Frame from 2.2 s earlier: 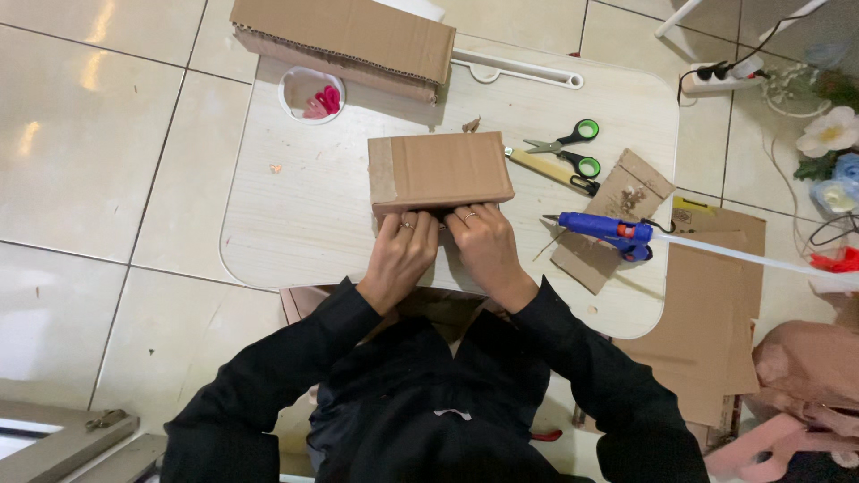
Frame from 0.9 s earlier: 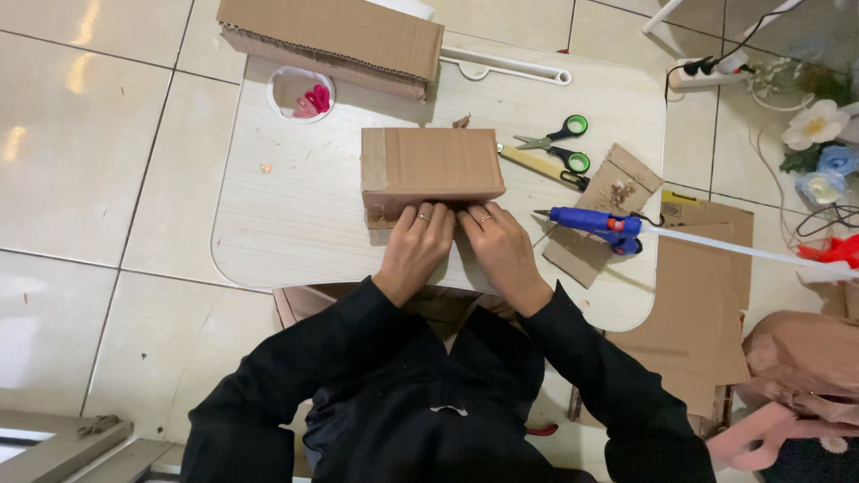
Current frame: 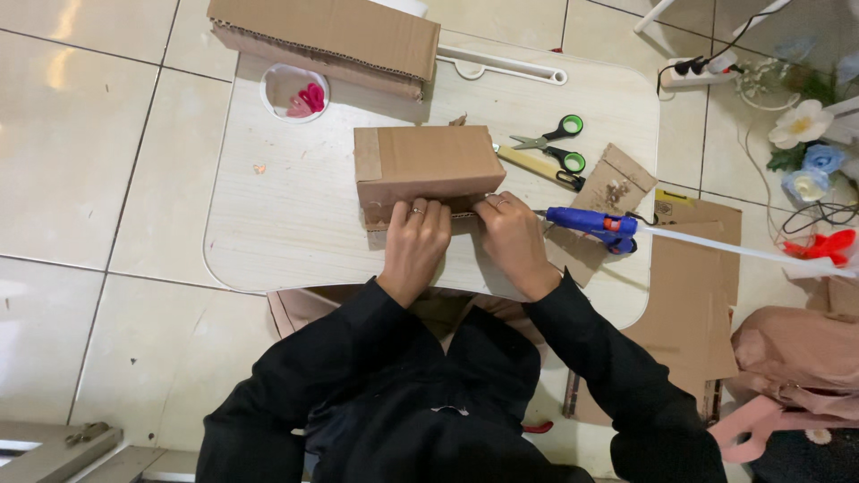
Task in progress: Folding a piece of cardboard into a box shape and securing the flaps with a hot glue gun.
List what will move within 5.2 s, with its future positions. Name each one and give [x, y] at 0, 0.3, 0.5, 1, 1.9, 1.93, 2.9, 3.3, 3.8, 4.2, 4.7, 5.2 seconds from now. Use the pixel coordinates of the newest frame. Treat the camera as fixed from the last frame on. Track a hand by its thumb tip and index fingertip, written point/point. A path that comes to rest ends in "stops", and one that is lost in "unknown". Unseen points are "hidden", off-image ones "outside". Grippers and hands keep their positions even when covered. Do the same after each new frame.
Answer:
small folded cardboard box: [427, 172] [426, 170] [426, 171] [426, 169] [420, 179] [420, 179] [452, 183] [455, 179] [460, 185] stops
blue hot glue gun: [595, 225] [595, 225] [595, 225] [595, 225] [595, 225] [595, 225] [618, 229] [516, 219] [494, 227] [497, 224] [501, 221] [504, 225]
left hand: [437, 212]/[438, 229] [424, 235]/[431, 230] [377, 226]/[379, 227] [379, 220]/[380, 225] [334, 211]/[364, 164] [341, 212]/[370, 162] [410, 236]/[401, 171] [417, 249]/[410, 173] [431, 254]/[421, 177] [431, 248]/[421, 181] stops
right hand: [486, 218]/[480, 224] [480, 222]/[476, 226] [481, 223]/[475, 225] [481, 220]/[475, 222] [613, 283]/[666, 275] [606, 281]/[660, 271] [588, 253]/[613, 257] [515, 256]/[553, 245] [492, 269]/[520, 255] [502, 265]/[522, 243] [511, 262]/[527, 244] [515, 262]/[530, 246]

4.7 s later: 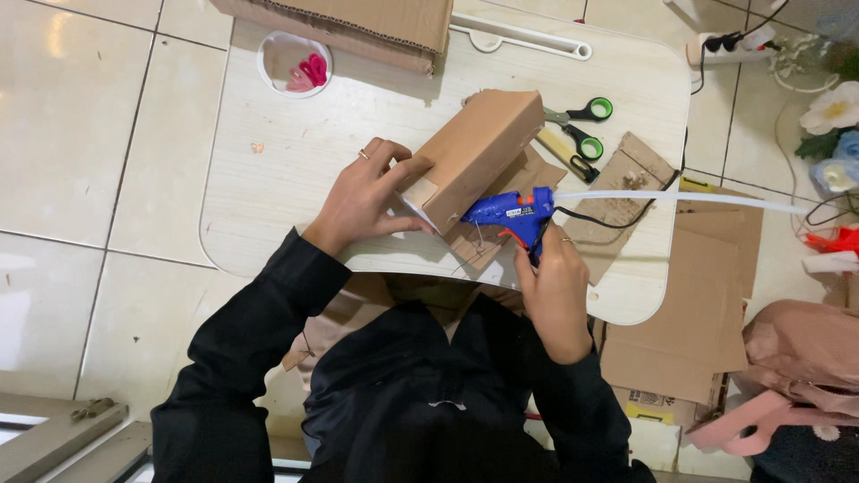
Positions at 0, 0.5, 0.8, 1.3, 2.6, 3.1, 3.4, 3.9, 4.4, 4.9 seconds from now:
blue hot glue gun: [514, 213] [518, 218] [518, 213] [545, 195] [515, 215] [584, 183] [599, 158] [596, 148] [571, 174] [552, 188]
right hand: [522, 256]/[540, 237] [527, 256]/[544, 239] [529, 252]/[547, 236] [544, 241]/[572, 232] [529, 251]/[541, 250] [576, 229]/[608, 226] [593, 204]/[622, 203] [596, 193]/[611, 194] [558, 221]/[589, 225] [559, 235]/[580, 219]

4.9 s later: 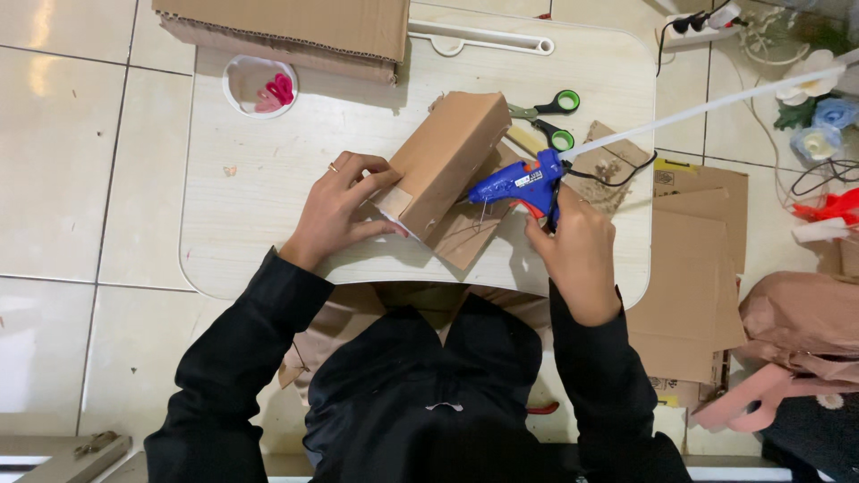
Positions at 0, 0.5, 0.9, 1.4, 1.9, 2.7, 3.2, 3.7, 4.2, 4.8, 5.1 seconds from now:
blue hot glue gun: [523, 182] [519, 181] [529, 173] [534, 171] [533, 176] [529, 176] [531, 170] [536, 167] [541, 160] [552, 149] [565, 147]
right hand: [534, 228]/[553, 211] [532, 223]/[545, 211] [533, 220]/[555, 212] [522, 216]/[564, 201] [534, 212]/[559, 211] [538, 209]/[553, 200] [536, 206]/[558, 192] [547, 208]/[562, 186] [550, 198]/[566, 180] [557, 193]/[575, 171] [562, 188]/[587, 181]

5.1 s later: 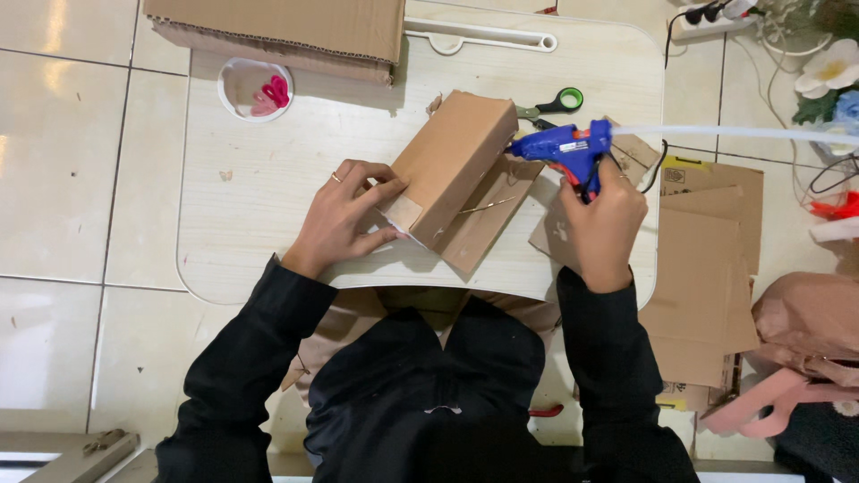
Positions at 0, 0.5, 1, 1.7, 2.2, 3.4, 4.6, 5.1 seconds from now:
blue hot glue gun: [568, 148] [583, 139] [568, 130] [574, 129] [584, 131] [558, 262] stops
right hand: [564, 190]/[591, 183] [575, 183]/[615, 156] [570, 169]/[590, 161] [575, 166]/[592, 168] [581, 166]/[606, 163] [582, 314]/[633, 272] [617, 180]/[616, 180] [522, 201]/[520, 176]

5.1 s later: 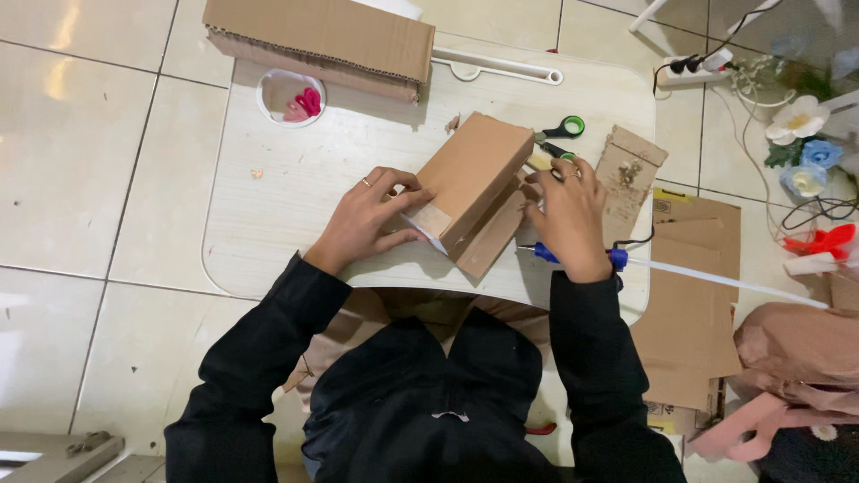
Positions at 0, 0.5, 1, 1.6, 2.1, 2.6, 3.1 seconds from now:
small folded cardboard box: [472, 192] [470, 191] [470, 192] [468, 187] [460, 180] [444, 185] [445, 183]
left hand: [433, 243]/[429, 204] [431, 244]/[430, 201] [428, 243]/[432, 201] [428, 240]/[430, 207] [434, 255]/[432, 187] [433, 249]/[418, 159] [438, 241]/[412, 158]
right hand: [533, 213]/[532, 190] [571, 203]/[561, 186] [622, 170]/[627, 160] [493, 196]/[526, 137] [494, 211]/[526, 172] [443, 211]/[443, 139] [442, 206]/[440, 140]

